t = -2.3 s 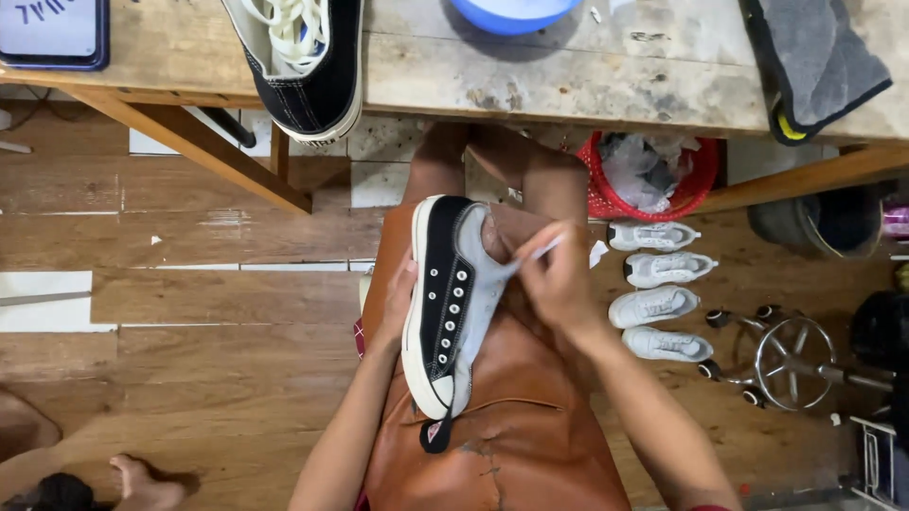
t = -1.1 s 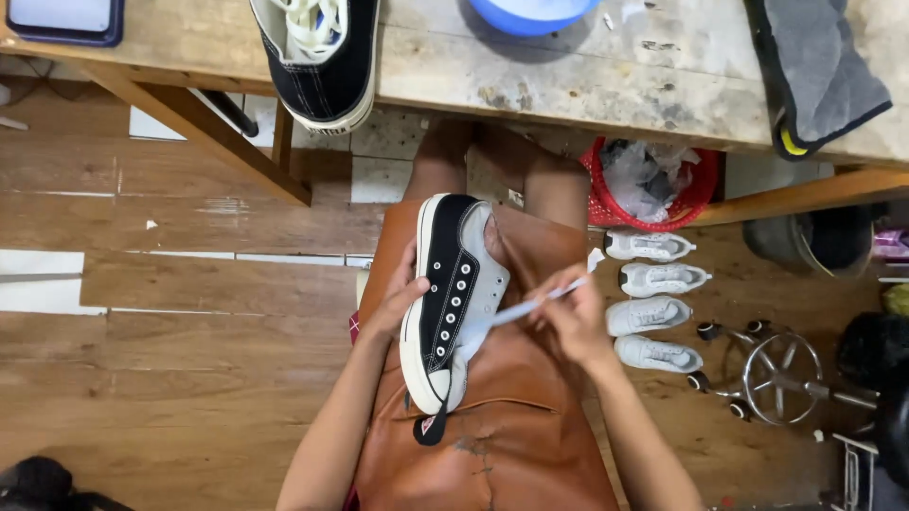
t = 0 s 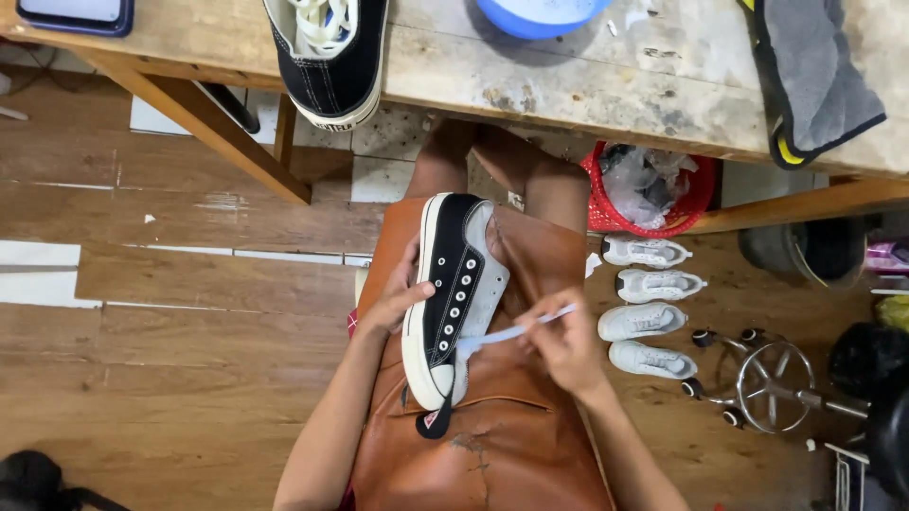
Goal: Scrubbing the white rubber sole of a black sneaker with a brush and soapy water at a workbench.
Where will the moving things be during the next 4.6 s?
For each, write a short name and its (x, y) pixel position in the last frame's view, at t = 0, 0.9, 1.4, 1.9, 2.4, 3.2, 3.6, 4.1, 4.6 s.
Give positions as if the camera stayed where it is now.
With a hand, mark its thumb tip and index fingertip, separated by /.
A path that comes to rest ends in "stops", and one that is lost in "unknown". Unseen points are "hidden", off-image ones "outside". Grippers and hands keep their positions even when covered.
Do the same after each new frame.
white toothbrush: (517, 331) (529, 238) (517, 242) (498, 255) (530, 226) (520, 227) (506, 261) (524, 229) (512, 245)
right hand: (545, 312)/(566, 305) (531, 233)/(540, 224) (518, 240)/(525, 228) (501, 244)/(506, 233) (527, 227)/(545, 217) (518, 229)/(526, 224) (507, 258)/(509, 246) (521, 232)/(532, 215) (502, 254)/(501, 242)

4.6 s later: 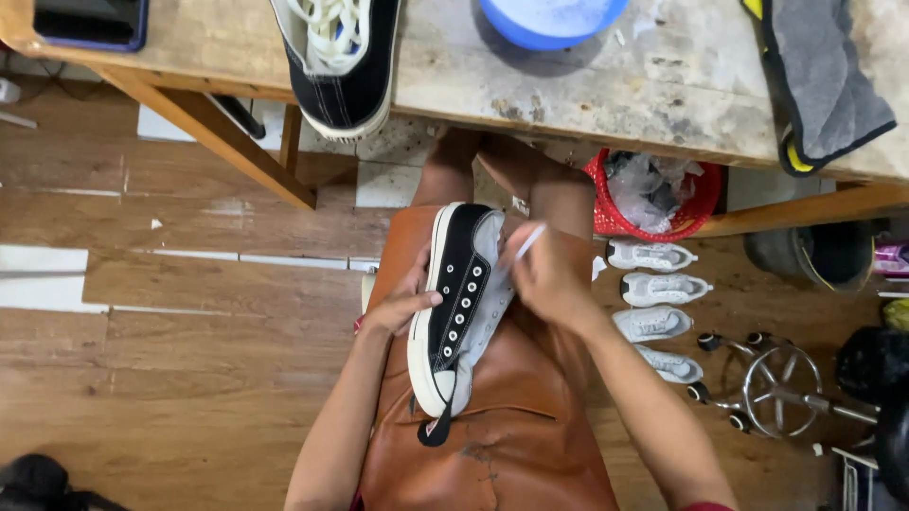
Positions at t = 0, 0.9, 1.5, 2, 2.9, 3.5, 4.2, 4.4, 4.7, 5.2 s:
white toothbrush: (521, 251) (518, 236) (505, 243) (524, 219) (503, 287) (546, 289) outside outside outside (570, 298)
left hand: (438, 298)/(439, 236) (442, 299)/(442, 237) (440, 297)/(441, 238) (434, 291)/(439, 241) (446, 302)/(444, 238) (443, 297)/(441, 235) (440, 291)/(437, 237) (443, 294)/(437, 238) (442, 291)/(438, 234) (432, 254)/(429, 227)
right hand: (511, 260)/(510, 248) (507, 253)/(506, 245) (509, 244)/(499, 247) (522, 224)/(527, 221) (499, 292)/(507, 291) (541, 290)/(542, 284) outside outside outside (598, 291)/(609, 303)

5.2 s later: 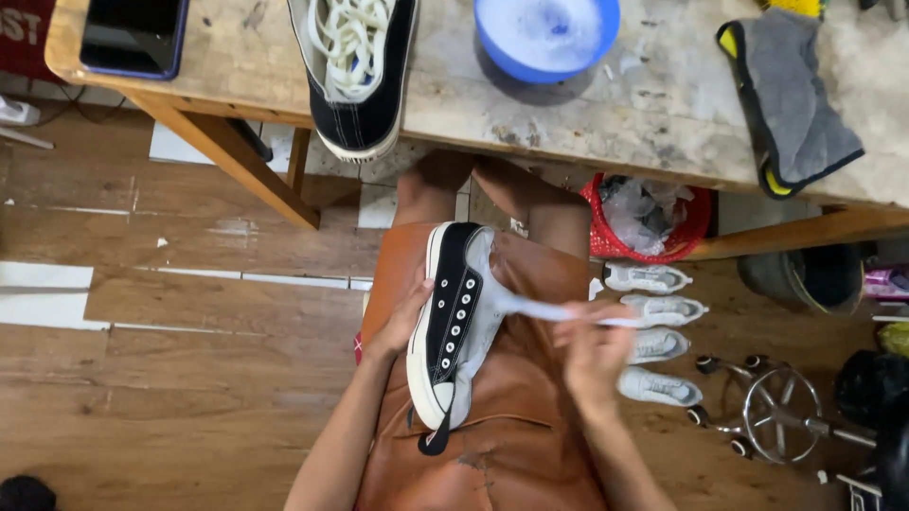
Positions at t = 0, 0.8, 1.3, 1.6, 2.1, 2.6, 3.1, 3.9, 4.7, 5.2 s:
black unlaced sneaker with white sole: (452, 324) (471, 325) (460, 324) (458, 323) (454, 322) (455, 323) (453, 324) (457, 326) stops
white toothbrush: (565, 314) (523, 336) (519, 335) (541, 317) (518, 331) (516, 331) (542, 265) (527, 237) (510, 251) (509, 284)
left hand: (432, 273)/(429, 248) (451, 304)/(448, 258) (440, 305)/(442, 259) (440, 305)/(443, 259) (437, 301)/(441, 257) (438, 304)/(442, 259) (437, 303)/(439, 260) (442, 304)/(445, 259) stops
right hand: (592, 307)/(603, 318) (524, 325)/(537, 323) (539, 315)/(552, 315) (543, 308)/(555, 309) (532, 311)/(542, 304) (527, 311)/(538, 305) (541, 263)/(551, 259) (534, 232)/(538, 224) (511, 244)/(508, 243) (512, 277)/(509, 273)

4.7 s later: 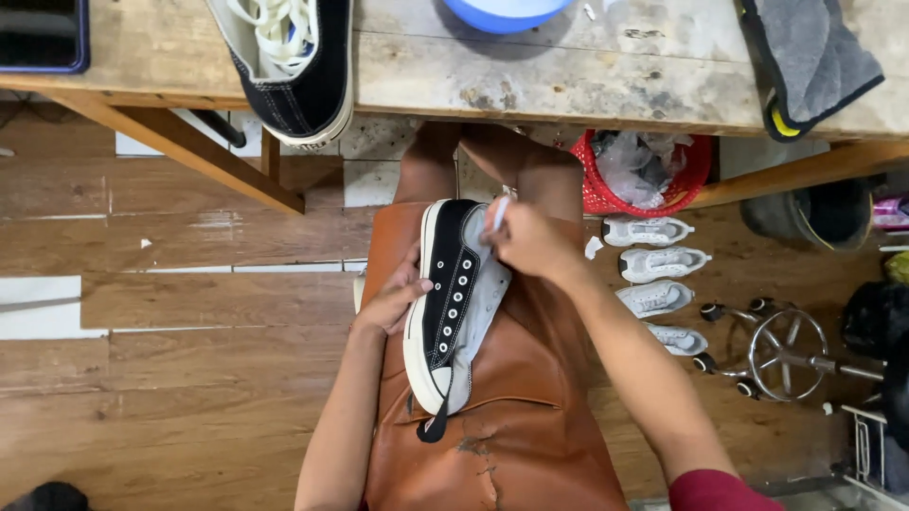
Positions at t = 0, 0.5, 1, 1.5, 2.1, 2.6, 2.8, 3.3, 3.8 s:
white toothbrush: (497, 223) (499, 257) (503, 267) (530, 298) (508, 318) (510, 287) (496, 267) (502, 269) (517, 307)
right hand: (497, 216)/(494, 214) (502, 249)/(499, 245) (500, 258)/(503, 257) (535, 277)/(542, 283) (523, 299)/(537, 298) (506, 274)/(510, 277) (494, 262)/(493, 256) (497, 263)/(500, 257) (533, 276)/(542, 277)

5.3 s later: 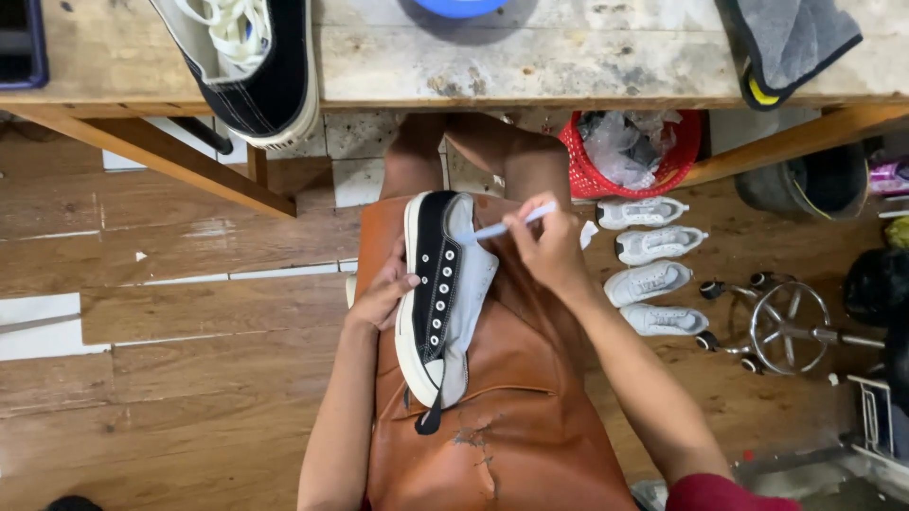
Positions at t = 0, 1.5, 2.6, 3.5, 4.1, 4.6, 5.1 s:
white toothbrush: (506, 226) (508, 284) (537, 263) (512, 274) (486, 285) (505, 244) (515, 243)
right hand: (502, 228)/(515, 228) (502, 268)/(510, 275) (542, 261)/(552, 273) (504, 260)/(507, 265) (473, 257)/(487, 264) (504, 246)/(512, 252) (511, 224)/(506, 220)

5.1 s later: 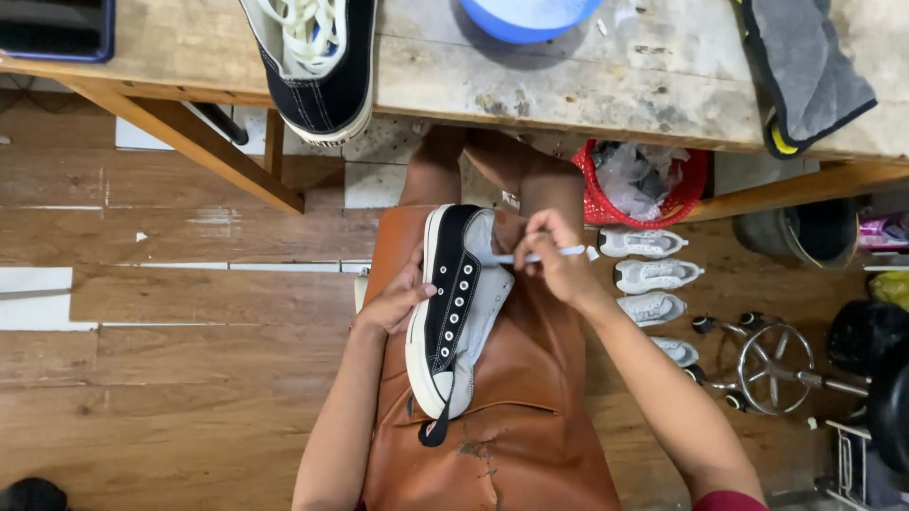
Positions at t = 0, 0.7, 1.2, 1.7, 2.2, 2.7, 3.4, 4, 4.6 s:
black unlaced sneaker with white sole: (452, 309) (456, 311) (454, 309) (455, 307) (455, 308) (444, 308) (429, 316) (446, 310) (447, 310)
white toothbrush: (531, 258) (536, 270) (543, 270) (535, 302) (530, 303) (615, 190) outside (538, 290) (552, 300)
left hand: (436, 287)/(436, 237) (442, 288)/(440, 237) (442, 290)/(439, 237) (437, 290)/(438, 238) (437, 289)/(437, 236) (423, 279)/(433, 245) (399, 252)/(435, 253) (415, 242)/(434, 244) (427, 235)/(430, 234)
right hand: (529, 240)/(524, 236) (523, 263)/(511, 273) (527, 274)/(513, 282) (530, 301)/(530, 293) (544, 315)/(551, 310) (653, 193)/(616, 173) outside (537, 282)/(544, 284) (530, 312)/(537, 313)

